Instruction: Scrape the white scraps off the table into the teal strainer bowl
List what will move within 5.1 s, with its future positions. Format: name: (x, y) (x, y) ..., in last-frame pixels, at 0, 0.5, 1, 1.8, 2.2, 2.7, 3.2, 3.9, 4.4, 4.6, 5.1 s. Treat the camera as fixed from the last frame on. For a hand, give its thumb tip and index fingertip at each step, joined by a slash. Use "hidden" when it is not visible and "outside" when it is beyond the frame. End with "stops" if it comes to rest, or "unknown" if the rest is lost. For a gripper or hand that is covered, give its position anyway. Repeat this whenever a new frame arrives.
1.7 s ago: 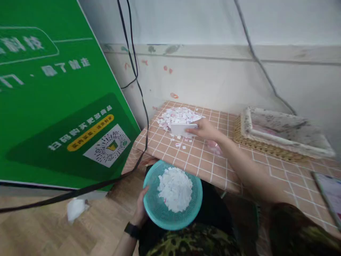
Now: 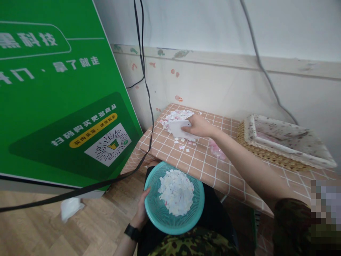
white plastic scraper card: (180, 129) (186, 133) (186, 135) (185, 136) (192, 136) (191, 140) (186, 139) (200, 158) (197, 151) (192, 155) (189, 153)
small cluster of white scraps: (183, 148) (183, 148) (183, 148) (183, 148) (183, 148) (183, 148) (181, 148) (177, 150) (177, 150) (176, 150) (173, 153)
right hand: (183, 128)/(190, 130) (190, 133)/(195, 136) (189, 134)/(195, 138) (190, 135)/(194, 139) (196, 136)/(204, 142) (195, 141)/(204, 148) (190, 141)/(196, 147) (205, 164)/(201, 160) (202, 157)/(197, 153) (197, 159)/(191, 154) (193, 157)/(189, 153)

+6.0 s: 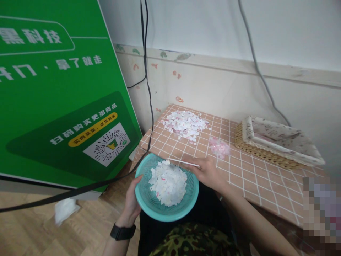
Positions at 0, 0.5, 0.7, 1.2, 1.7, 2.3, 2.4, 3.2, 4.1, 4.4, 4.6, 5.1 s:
teal strainer bowl: (167, 188) (172, 190) (176, 193) stops
white plastic scraper card: (183, 164) (189, 136) (193, 134) (192, 136) (196, 137) (200, 141) (199, 139) (201, 142) (199, 143) (200, 141) (197, 141) (201, 139)
left hand: (143, 177)/(148, 175) (152, 182)/(155, 181) (155, 185)/(160, 183) stops
right hand: (189, 164)/(182, 160) (194, 136)/(197, 141) (196, 135)/(201, 139) (196, 136)/(199, 140) (202, 137)/(207, 140) (204, 140)/(211, 148) (204, 139)/(210, 147) (205, 140)/(210, 147) (200, 140)/(206, 145) (202, 139)/(205, 142) (200, 140)/(202, 141) (204, 137)/(206, 138)

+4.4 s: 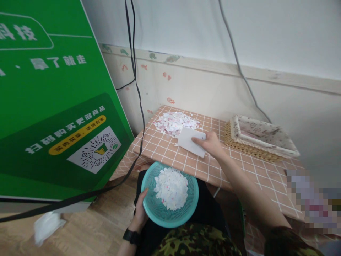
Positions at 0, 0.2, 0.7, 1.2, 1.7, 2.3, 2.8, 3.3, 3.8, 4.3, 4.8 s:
white plastic scraper card: (191, 142) (189, 142) (192, 139) (194, 137) (188, 134) (192, 131) (195, 139) (203, 151) (199, 153) (195, 153) (198, 150)
right hand: (193, 139)/(196, 142) (191, 140)/(193, 141) (195, 137)/(197, 138) (196, 134)/(197, 136) (189, 131)/(188, 130) (193, 129)/(194, 129) (197, 136)/(200, 139) (206, 149)/(206, 152) (203, 154)/(204, 160) (199, 155)/(199, 162) (200, 153)/(201, 158)

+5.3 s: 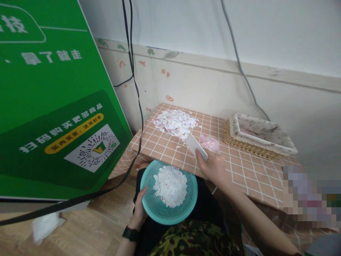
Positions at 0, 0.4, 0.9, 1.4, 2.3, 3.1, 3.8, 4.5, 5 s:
white plastic scraper card: (196, 149) (194, 147) (194, 147) (193, 144) (191, 159) (197, 144) (201, 139) stops
right hand: (199, 152)/(198, 154) (198, 152)/(196, 155) (197, 150)/(195, 152) (197, 146)/(198, 153) (195, 162)/(188, 158) (200, 146)/(198, 145) (204, 142)/(205, 145) (202, 141)/(205, 147) (201, 138)/(209, 146)

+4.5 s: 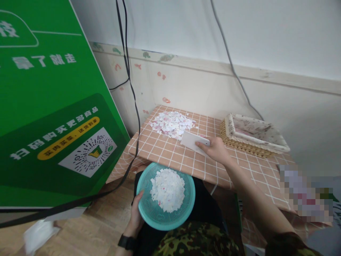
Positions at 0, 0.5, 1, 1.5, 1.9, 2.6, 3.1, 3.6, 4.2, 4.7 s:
teal strainer bowl: (166, 196) (165, 197) (166, 197) (167, 197) (170, 196) (170, 194) (174, 203) (182, 207) (177, 206) (177, 204)
white plastic scraper card: (195, 143) (196, 141) (194, 143) (195, 143) (196, 146) (190, 167) (199, 143) (194, 145) (189, 144) (179, 137)
left hand: (144, 191)/(149, 189) (144, 191)/(149, 189) (144, 191)/(148, 188) (142, 194)/(147, 191) (143, 194)/(149, 191) (142, 190)/(147, 187) (149, 195)/(153, 194) (157, 196)/(161, 194) (152, 196)/(156, 195) (152, 196)/(156, 195)
right hand: (198, 143)/(202, 148) (198, 140)/(205, 147) (197, 143)/(199, 148) (197, 146)/(197, 146) (199, 149)/(199, 150) (197, 171)/(193, 171) (201, 147)/(200, 148) (197, 147)/(198, 152) (192, 145)/(194, 152) (181, 139)/(182, 142)

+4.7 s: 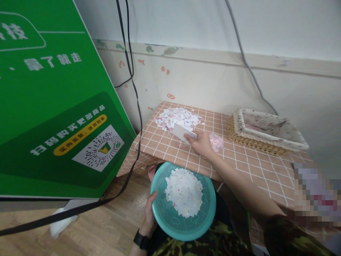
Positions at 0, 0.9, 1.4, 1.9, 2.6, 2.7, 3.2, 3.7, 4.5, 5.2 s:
teal strainer bowl: (183, 201) (184, 201) (184, 201) (182, 200) (174, 198) (170, 196) (166, 194) stops
white plastic scraper card: (184, 134) (179, 130) (183, 132) (190, 140) (159, 151) (162, 149) (198, 145) (186, 135) (180, 131) (176, 129)
left hand: (158, 192)/(162, 191) (158, 191)/(163, 191) (158, 191)/(163, 190) (156, 191)/(161, 189) (151, 190)/(155, 186) (148, 191)/(152, 188) (143, 193)/(148, 189) stops
right hand: (187, 135)/(187, 139) (182, 131)/(185, 134) (187, 132)/(189, 134) (194, 142)/(195, 147) (164, 161)/(157, 151) (166, 159)/(160, 150) (205, 157)/(200, 145) (190, 137)/(188, 137) (183, 131)/(184, 133) (180, 129)/(181, 132)

